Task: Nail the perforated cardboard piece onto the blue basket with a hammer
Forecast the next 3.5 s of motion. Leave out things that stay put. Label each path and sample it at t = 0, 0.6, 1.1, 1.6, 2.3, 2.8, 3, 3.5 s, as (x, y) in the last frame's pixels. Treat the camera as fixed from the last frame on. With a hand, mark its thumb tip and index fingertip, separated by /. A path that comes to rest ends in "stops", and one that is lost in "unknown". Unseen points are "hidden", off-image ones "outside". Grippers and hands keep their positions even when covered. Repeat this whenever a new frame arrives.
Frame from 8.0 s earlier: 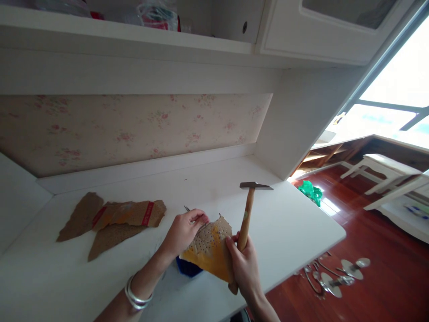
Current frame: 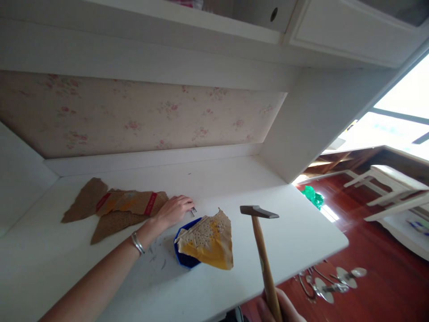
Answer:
wooden-handled hammer: hidden hidden (253, 234) (242, 231) (245, 240) (236, 240) (233, 238) (232, 236)
small metal nail: hidden hidden hidden (172, 237) (161, 235) (195, 221) (197, 218) hidden
left hand: (189, 208)/(196, 209) (192, 206)/(192, 213) (178, 208)/(185, 210) (169, 233)/(176, 235) (160, 228)/(165, 225) (198, 221)/(196, 221) (200, 218)/(200, 218) (204, 216)/(205, 210)

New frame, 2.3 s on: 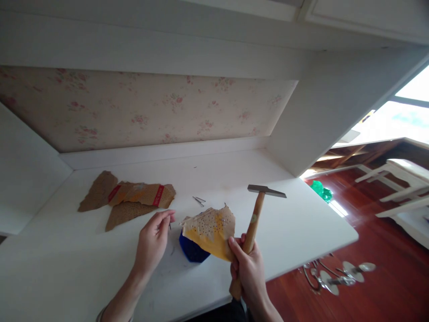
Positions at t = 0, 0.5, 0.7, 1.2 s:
wooden-handled hammer: (252, 231) (243, 230) (240, 228) (239, 226)
small metal nail: (170, 224) (203, 212) (204, 208) hidden
left hand: (169, 218)/(173, 215) (205, 211)/(204, 211) (207, 209)/(207, 209) (211, 207)/(212, 201)
right hand: (231, 236)/(240, 244) (222, 236)/(234, 244) (220, 235)/(232, 243) (219, 234)/(230, 242)

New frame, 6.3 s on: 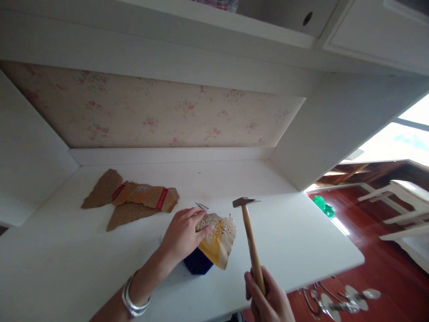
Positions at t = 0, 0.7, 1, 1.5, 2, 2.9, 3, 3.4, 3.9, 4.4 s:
wooden-handled hammer: hidden (246, 232) (249, 227) (243, 230) (248, 232) (240, 231) (239, 231) (238, 227) stops
perforated yellow and brown cardboard piece: (217, 238) (215, 239) (214, 240) (210, 242) (210, 245) (204, 243) (204, 243) (209, 243) stops
small metal nail: hidden hidden hidden hidden (203, 208) (196, 193) (194, 192) (209, 218) hidden hidden
left hand: (211, 226)/(208, 213) (204, 223)/(204, 213) (208, 219)/(206, 212) (210, 222)/(209, 219) (199, 204)/(202, 204) (193, 194)/(198, 193) (193, 195)/(197, 195) (208, 221)/(209, 224) (209, 219)/(209, 224) (209, 222)/(209, 227)

